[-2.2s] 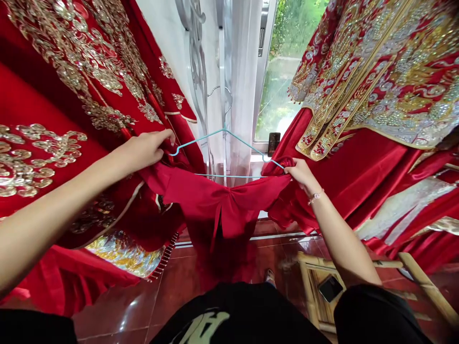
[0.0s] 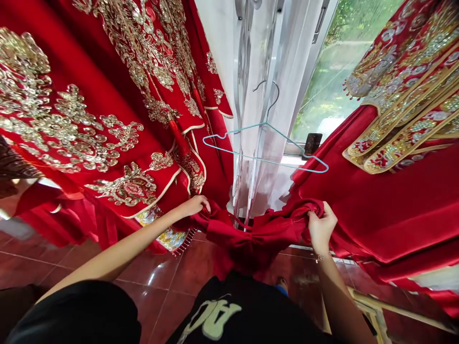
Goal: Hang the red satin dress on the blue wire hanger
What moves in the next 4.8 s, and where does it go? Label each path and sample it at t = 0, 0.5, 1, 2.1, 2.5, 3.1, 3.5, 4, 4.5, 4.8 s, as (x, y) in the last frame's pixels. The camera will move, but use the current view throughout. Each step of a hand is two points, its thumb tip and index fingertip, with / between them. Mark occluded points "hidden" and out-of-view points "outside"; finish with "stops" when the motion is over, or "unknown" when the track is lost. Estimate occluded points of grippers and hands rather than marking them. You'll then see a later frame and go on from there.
red satin dress: (247, 244) (254, 251) (248, 251) (247, 253) (251, 255) (253, 254) (252, 255) (253, 252) (251, 262) (244, 265)
left hand: (198, 209)/(208, 214) (208, 216)/(214, 224) (206, 215)/(210, 219) (229, 218)/(231, 220) (265, 238)/(262, 232) (262, 230)/(256, 232) (257, 228)/(253, 226) (249, 219)/(248, 228) (259, 232)/(257, 237) (251, 242)/(251, 246)
right hand: (310, 212)/(311, 211) (318, 227)/(320, 228) (308, 229)/(311, 232) (291, 230)/(293, 231) (275, 233)/(277, 223) (272, 237)/(274, 223) (273, 238)/(275, 226) (299, 239)/(302, 228) (258, 243)/(255, 241) (247, 259)/(246, 259)

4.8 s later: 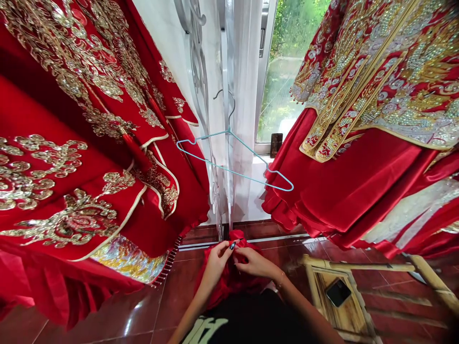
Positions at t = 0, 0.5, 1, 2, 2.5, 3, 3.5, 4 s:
red satin dress: (233, 272) (235, 253) (235, 239) (212, 241) (218, 239) (228, 236) stops
left hand: (236, 247)/(237, 250) (186, 239)/(192, 227) (174, 225)/(179, 210) (151, 167)/(162, 160) (168, 150)/(176, 151) (191, 238)/(195, 225) (188, 246)/(185, 248) (160, 219)/(162, 216)
right hand: (236, 264)/(234, 265) (286, 223)/(280, 211) (278, 174)/(270, 164) (275, 166)/(275, 167) (273, 168)/(270, 167) (265, 211)/(266, 206) (282, 197)/(279, 197) (293, 176)/(293, 166)

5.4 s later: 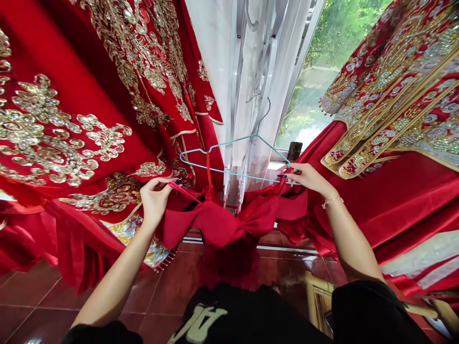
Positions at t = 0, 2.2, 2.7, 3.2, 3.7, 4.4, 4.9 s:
red satin dress: (233, 232) (232, 231) (241, 232) (228, 236) (228, 228) (233, 217) (237, 222)
right hand: (285, 174)/(280, 169) (289, 161)/(281, 160) (227, 180)/(226, 164) (232, 160)/(237, 159) (269, 144)/(263, 152) (268, 146)/(260, 155) (305, 164)/(301, 156)

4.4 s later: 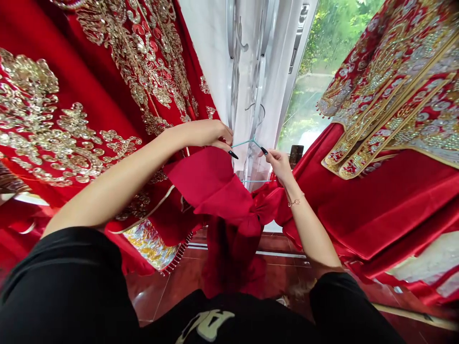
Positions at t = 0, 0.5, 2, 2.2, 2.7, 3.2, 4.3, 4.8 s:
red satin dress: (233, 218) (238, 223) (241, 223) (235, 224) (237, 223) (237, 222) (237, 225) (240, 225)
left hand: (233, 151)/(222, 150) (226, 159)/(231, 146) (222, 155)/(239, 142) (221, 159)/(237, 143) (215, 163)/(219, 143) (209, 165)/(213, 150) stops
right hand: (264, 150)/(258, 158) (301, 165)/(297, 158) (271, 152)/(286, 155) (266, 128)/(274, 138) (270, 173)/(285, 152) (286, 176)/(285, 155) (293, 176)/(290, 169) (292, 178)/(289, 171)

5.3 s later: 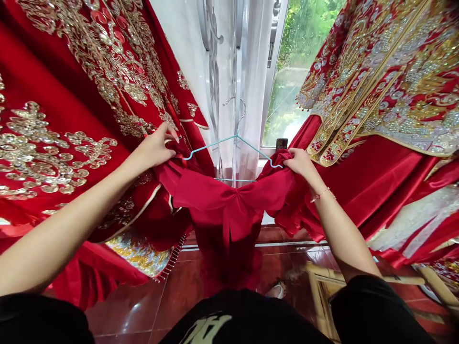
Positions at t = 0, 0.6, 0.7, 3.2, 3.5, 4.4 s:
red satin dress: (229, 220) (228, 221) (229, 220) (240, 259) (235, 246) (248, 259)
left hand: (174, 151)/(181, 136) (177, 151)/(185, 154) (174, 147)/(181, 151) unknown
right hand: (284, 163)/(283, 162) (284, 169)/(284, 166) (285, 170)/(284, 166) (276, 242)/(281, 247) (277, 225)/(278, 225) (245, 234)/(246, 216)

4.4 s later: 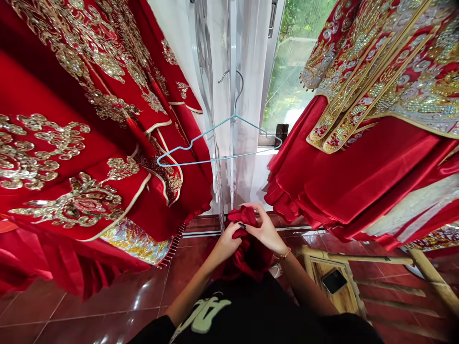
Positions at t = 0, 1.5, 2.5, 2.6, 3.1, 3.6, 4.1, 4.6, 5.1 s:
red satin dress: (247, 248) (246, 250) (240, 246) (241, 249) (240, 248) (235, 248) (230, 245) stops
left hand: (239, 241)/(248, 229) (237, 237)/(251, 225) (222, 229)/(229, 206) (225, 228)/(232, 206) (233, 229)/(239, 211) (221, 231)/(225, 211) (197, 225)/(199, 217) (233, 229)/(239, 227) (222, 226)/(232, 228)
right hand: (243, 225)/(245, 207) (251, 225)/(249, 225) (257, 223)/(253, 215) (247, 230)/(244, 216) (234, 234)/(237, 232) (239, 228)/(243, 227) (249, 219)/(250, 218) (247, 228)/(245, 220) (255, 224)/(244, 217)

